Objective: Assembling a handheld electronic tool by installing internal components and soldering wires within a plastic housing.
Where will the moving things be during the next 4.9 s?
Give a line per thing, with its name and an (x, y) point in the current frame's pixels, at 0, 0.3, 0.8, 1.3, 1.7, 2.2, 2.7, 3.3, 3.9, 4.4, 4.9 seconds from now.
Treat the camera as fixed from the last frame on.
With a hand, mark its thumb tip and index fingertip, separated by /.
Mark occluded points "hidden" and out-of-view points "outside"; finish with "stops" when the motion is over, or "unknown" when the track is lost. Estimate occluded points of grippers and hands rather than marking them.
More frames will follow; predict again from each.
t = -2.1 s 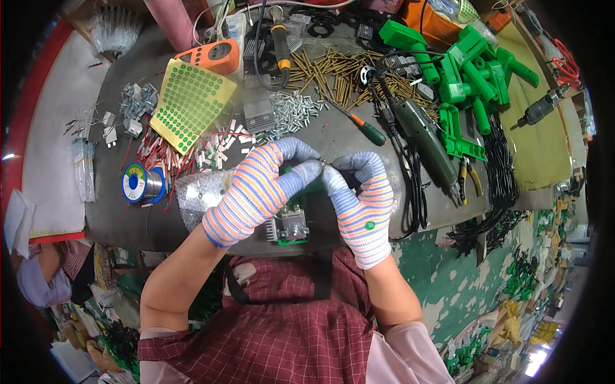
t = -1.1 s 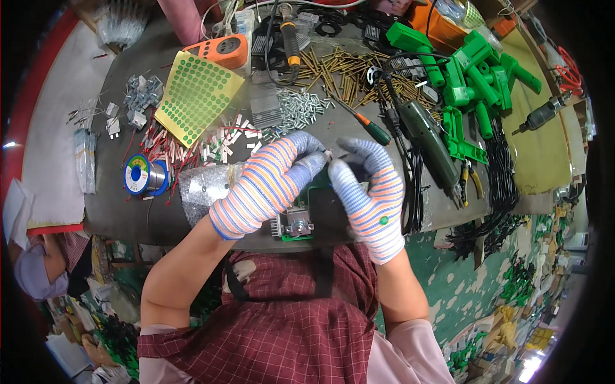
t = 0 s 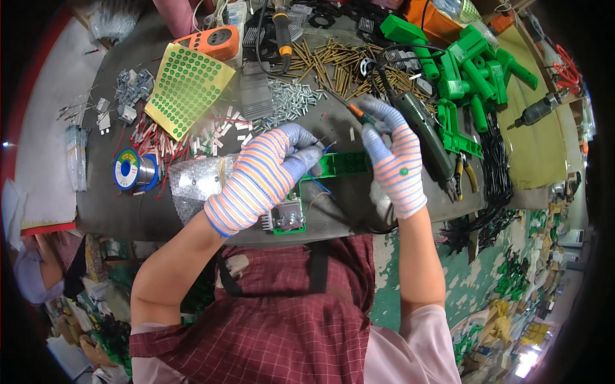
small white insulating sleeve: (352, 134) (352, 134) (352, 134) (352, 134) (352, 134) (352, 134) (352, 134) (352, 134) (352, 134) (352, 136) (363, 143)
left hand: (311, 154)/(312, 150) (319, 160)/(321, 161) (322, 168)/(324, 163) (321, 161)/(318, 161) (323, 169)/(318, 162) (318, 165)/(312, 158) (313, 167)/(311, 159) (320, 168)/(317, 158) (318, 173)/(318, 161) (318, 160)/(312, 152) (322, 160)/(317, 154)
right hand: (367, 129)/(368, 109) (332, 160)/(335, 144) (331, 158)/(338, 147) (351, 159)/(352, 136) (345, 164)/(338, 149) (345, 165)/(349, 157) (341, 154)/(345, 176) (343, 149)/(342, 172) (331, 161)/(337, 175) (352, 143)/(361, 131) (367, 149)/(366, 139)

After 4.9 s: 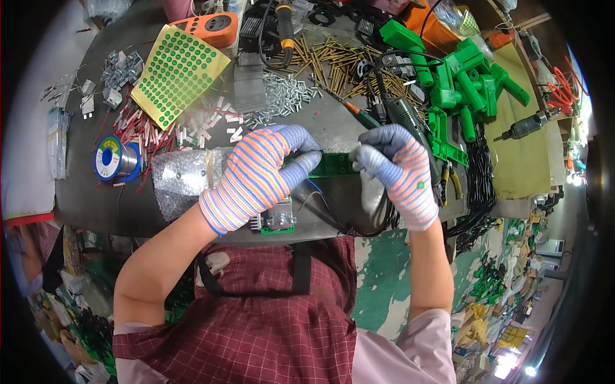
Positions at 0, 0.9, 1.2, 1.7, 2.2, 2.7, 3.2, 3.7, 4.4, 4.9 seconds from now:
small white insulating sleeve: (357, 144) (327, 153) (348, 139) (341, 157) (342, 154) (340, 155) (337, 161) (322, 160) hidden hidden
thin dark lead wires: (325, 151) (324, 152) (327, 154) (329, 155) (329, 154) (328, 155) (327, 159) (308, 161) (321, 163) (320, 166)
left hand: (316, 160)/(311, 153) (315, 164)/(308, 155) (317, 162)/(310, 156) (316, 162)/(310, 157) (316, 163)/(310, 158) (317, 163)/(310, 158) (318, 168)/(311, 159) (316, 179)/(298, 154) (306, 172)/(304, 160) (307, 174)/(301, 164)
right hand: (362, 151)/(360, 141) (330, 161)/(332, 150) (345, 149)/(346, 140) (350, 166)/(348, 155) (347, 164)/(352, 154) (343, 165)/(347, 149) (341, 168)/(337, 154) (327, 167)/(323, 158) (328, 167)/(335, 157) (332, 160)/(333, 150)

